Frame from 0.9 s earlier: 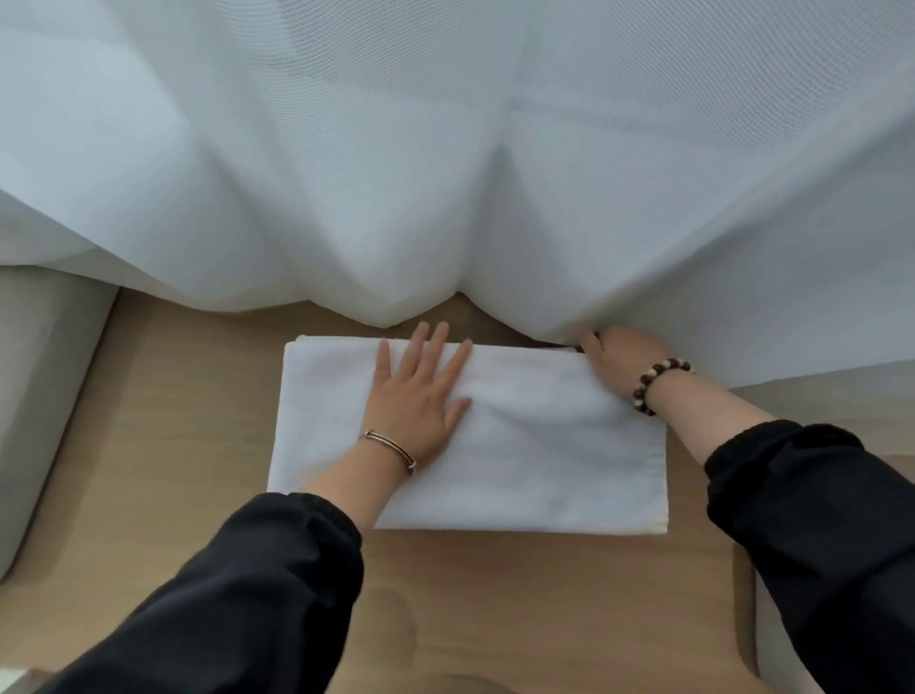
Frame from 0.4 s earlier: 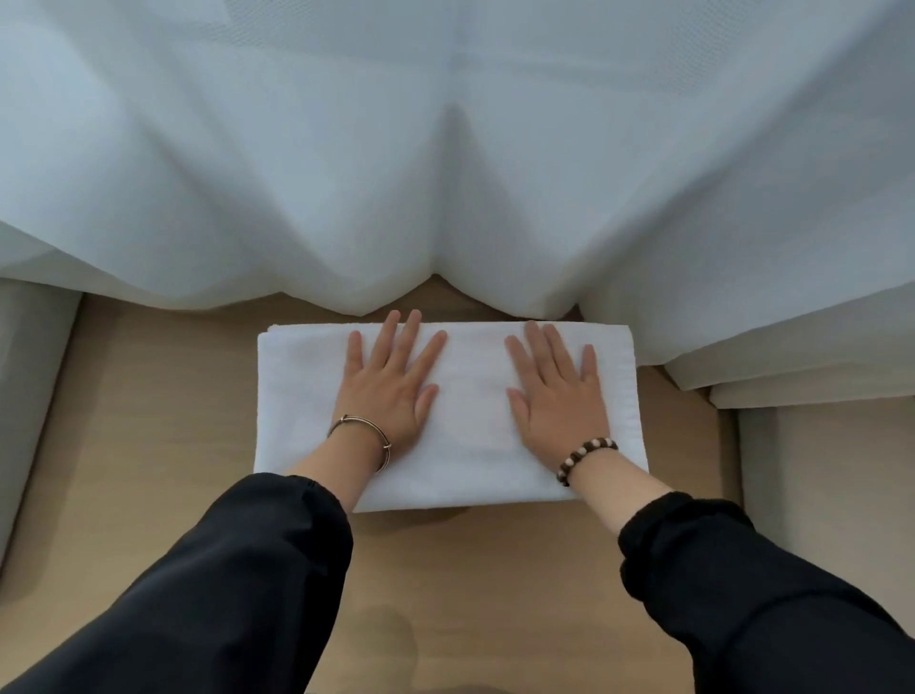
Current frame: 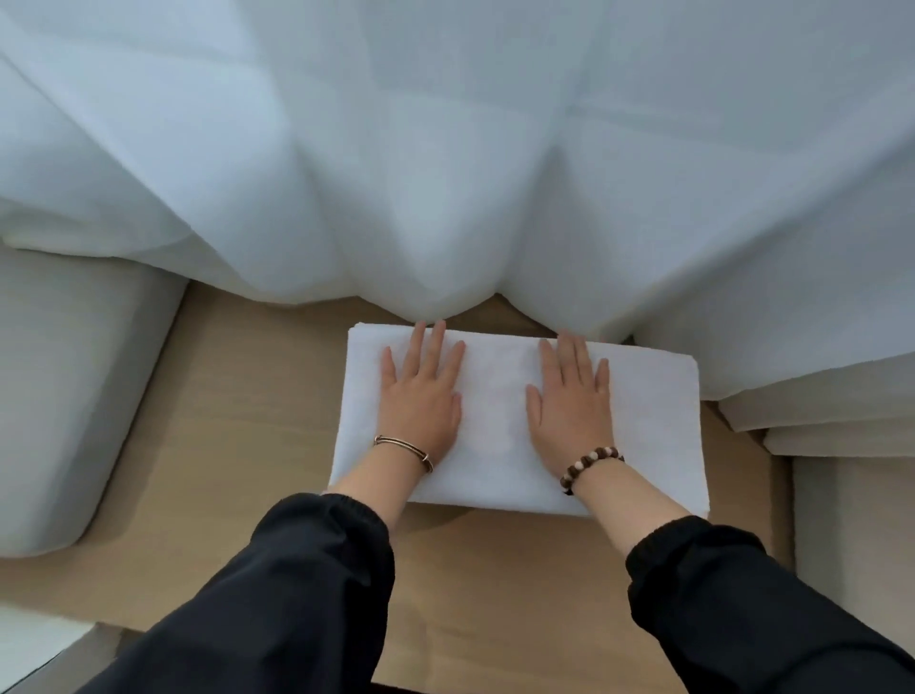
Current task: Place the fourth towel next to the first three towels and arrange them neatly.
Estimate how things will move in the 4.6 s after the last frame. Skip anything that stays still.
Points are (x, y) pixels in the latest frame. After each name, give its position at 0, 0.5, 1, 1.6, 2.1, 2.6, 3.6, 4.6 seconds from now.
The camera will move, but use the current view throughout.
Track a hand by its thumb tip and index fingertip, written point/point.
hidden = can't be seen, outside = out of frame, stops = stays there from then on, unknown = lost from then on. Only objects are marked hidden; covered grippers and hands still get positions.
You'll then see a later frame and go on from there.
left hand: (453, 388)/(458, 334) (361, 370)/(358, 374) (360, 372)/(360, 365) (368, 399)/(357, 379) (320, 463)/(324, 465) (363, 491)/(356, 495) (347, 466)/(347, 481) (449, 380)/(448, 334)
right hand: (534, 381)/(547, 336) (378, 340)/(395, 345) (388, 325)/(403, 327) (378, 349)/(376, 343) (391, 473)/(395, 436) (414, 488)/(402, 472) (431, 512)/(380, 463) (501, 401)/(501, 353)

